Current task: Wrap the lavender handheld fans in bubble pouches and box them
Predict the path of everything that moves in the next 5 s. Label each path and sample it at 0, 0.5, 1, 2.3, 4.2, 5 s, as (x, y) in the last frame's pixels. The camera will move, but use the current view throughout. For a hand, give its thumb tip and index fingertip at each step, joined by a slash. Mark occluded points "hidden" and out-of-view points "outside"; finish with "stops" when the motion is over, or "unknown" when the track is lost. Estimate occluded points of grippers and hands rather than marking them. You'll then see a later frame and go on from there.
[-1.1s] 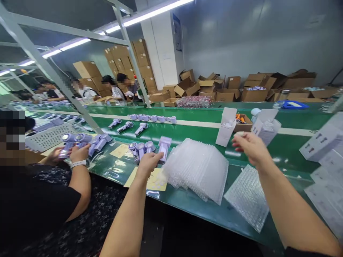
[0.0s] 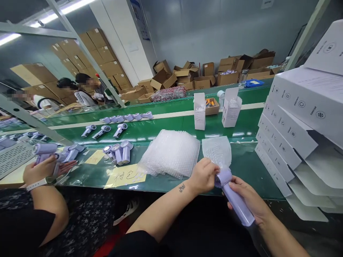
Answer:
lavender handheld fan: (234, 195) (235, 191) (228, 167) (161, 132) hidden hidden
bubble pouch: (217, 153) (223, 152) (219, 160) (148, 124) (178, 106) hidden
white product box: hidden hidden (331, 50) (260, 68) (179, 109) (237, 109)
lavender handheld fan: hidden hidden hidden hidden (115, 158) (213, 151)
bubble pouch: hidden hidden hidden hidden (189, 154) (192, 160)
left hand: (213, 170)/(216, 172) (209, 172)/(211, 171) (218, 150)/(219, 150) (138, 119)/(142, 119) (116, 157)/(114, 162) (191, 177)/(190, 167)
right hand: (229, 182)/(225, 178) (231, 178)/(231, 172) (226, 160)/(230, 163) (292, 105)/(267, 106) (176, 113)/(179, 104) (205, 145)/(206, 146)

